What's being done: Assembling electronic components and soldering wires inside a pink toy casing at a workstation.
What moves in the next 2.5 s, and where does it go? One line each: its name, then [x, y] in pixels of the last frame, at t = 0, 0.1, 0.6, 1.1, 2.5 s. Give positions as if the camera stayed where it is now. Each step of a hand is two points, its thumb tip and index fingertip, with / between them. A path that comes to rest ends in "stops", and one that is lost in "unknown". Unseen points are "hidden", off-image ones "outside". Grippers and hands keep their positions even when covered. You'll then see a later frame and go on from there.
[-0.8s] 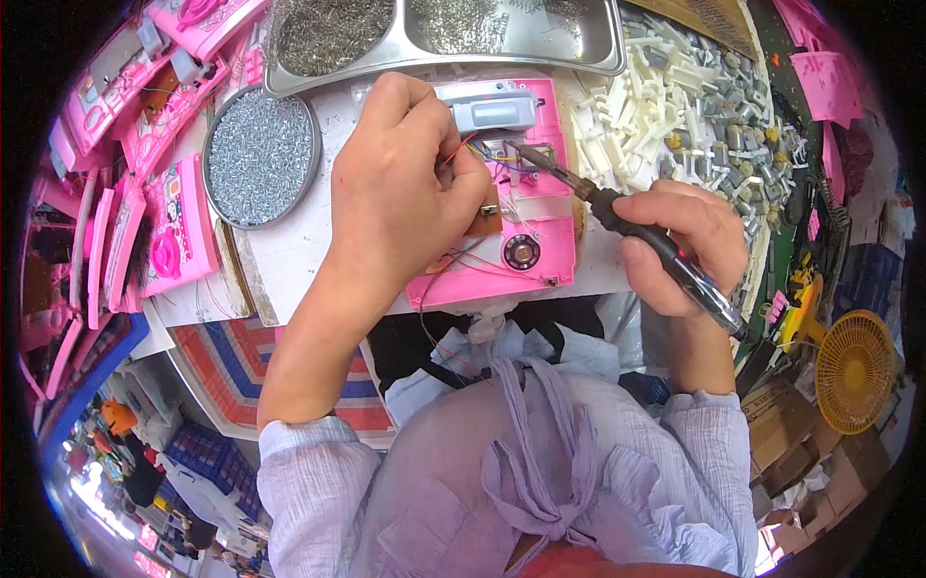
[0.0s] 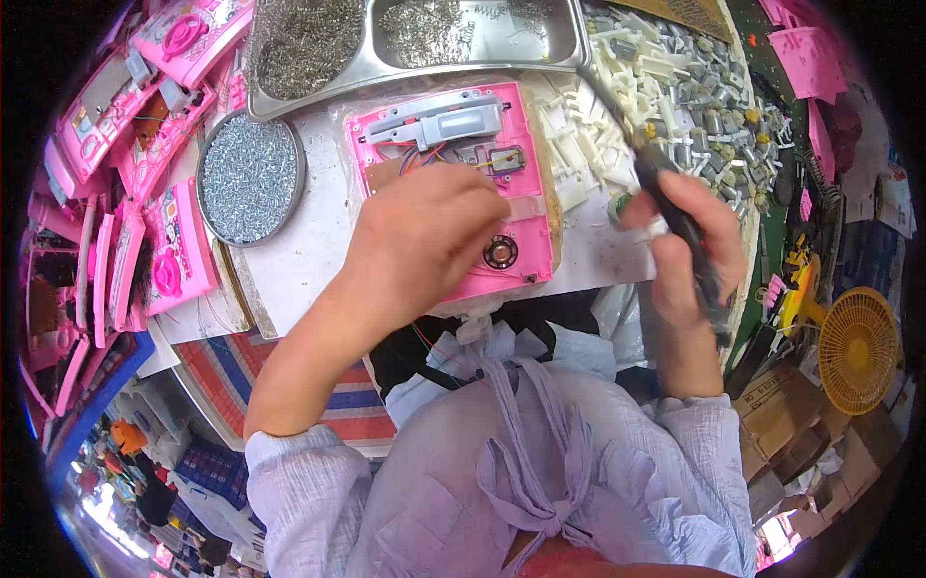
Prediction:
black soldering iron: [658, 181] [591, 167] [552, 156] [544, 155] [614, 216]
thin white wire: [494, 211] [499, 205] [499, 195] [501, 198] [478, 195]
left hand: [481, 227]/[497, 208] [482, 218]/[487, 202] [484, 201]/[483, 186] [484, 206]/[480, 192] [472, 245]/[472, 229]
right hand: [618, 238]/[637, 176] [557, 221]/[565, 158] [521, 198]/[523, 146] [508, 217]/[517, 157] [588, 270]/[591, 218]

